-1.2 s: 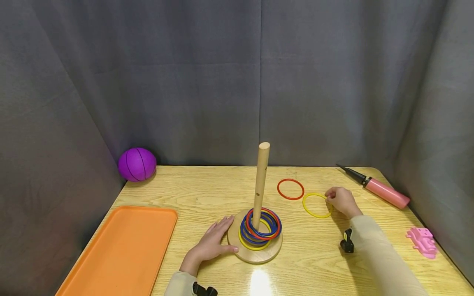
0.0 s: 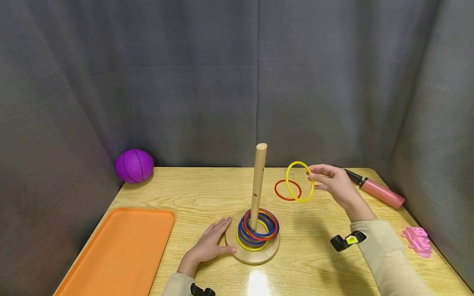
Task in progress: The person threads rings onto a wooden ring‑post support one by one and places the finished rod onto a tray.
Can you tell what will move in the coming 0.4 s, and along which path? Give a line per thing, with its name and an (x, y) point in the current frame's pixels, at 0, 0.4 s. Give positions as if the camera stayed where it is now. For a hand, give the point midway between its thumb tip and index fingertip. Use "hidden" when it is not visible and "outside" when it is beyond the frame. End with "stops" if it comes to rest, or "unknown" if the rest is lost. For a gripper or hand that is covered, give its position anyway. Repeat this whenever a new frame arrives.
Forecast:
yellow plastic ring: (300, 182) (293, 166)
right hand: (304, 171) (297, 157)

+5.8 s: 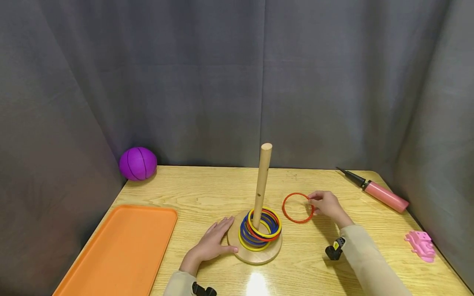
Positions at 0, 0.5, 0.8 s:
red plastic ring: (298, 208) (288, 187) (286, 169)
right hand: (304, 197) (298, 180) (298, 166)

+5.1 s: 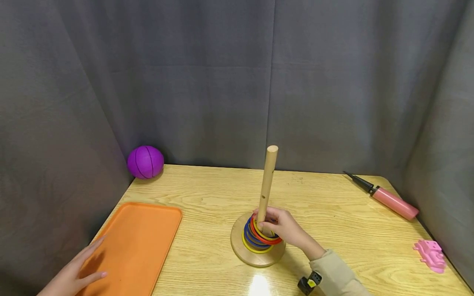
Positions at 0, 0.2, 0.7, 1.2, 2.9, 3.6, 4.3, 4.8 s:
yellow plastic ring: (267, 226) (267, 226) (267, 226) (267, 226) (274, 227) (283, 223) (287, 216) (279, 216)
red plastic ring: (267, 227) (267, 227) (267, 227) (267, 227) (274, 228) (283, 223) (287, 216) (279, 216)
wooden ring post with stacked rings: (261, 215) (261, 215) (261, 215) (261, 215) (269, 213) (279, 207) (282, 199) (274, 199)
orange plastic tray: (125, 253) (125, 253) (125, 253) (125, 254) (158, 250) (185, 244) (217, 237) (242, 234)
left hand: (117, 246) (109, 252) (104, 259) (100, 260) (129, 256) (156, 246) (188, 240) (212, 236)
right hand: (255, 214) (256, 214) (256, 215) (256, 215) (262, 215) (271, 209) (274, 203) (268, 203)

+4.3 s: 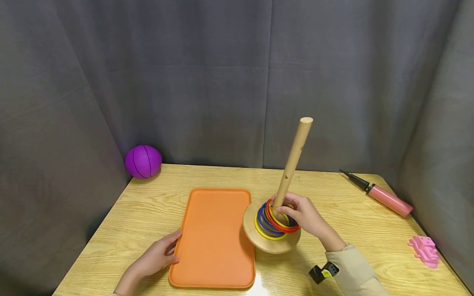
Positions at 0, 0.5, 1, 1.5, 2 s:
yellow plastic ring: (284, 214) (277, 214) (274, 216) (275, 220) (276, 220)
red plastic ring: (284, 214) (277, 214) (274, 216) (275, 220) (276, 220)
wooden ring post with stacked rings: (280, 197) (272, 198) (270, 201) (270, 207) (271, 208)
orange plastic tray: (216, 235) (241, 232) (253, 232) (258, 233) (259, 233)
left hand: (186, 238) (210, 235) (223, 235) (228, 235) (229, 235)
right hand: (272, 201) (265, 202) (262, 204) (264, 208) (264, 209)

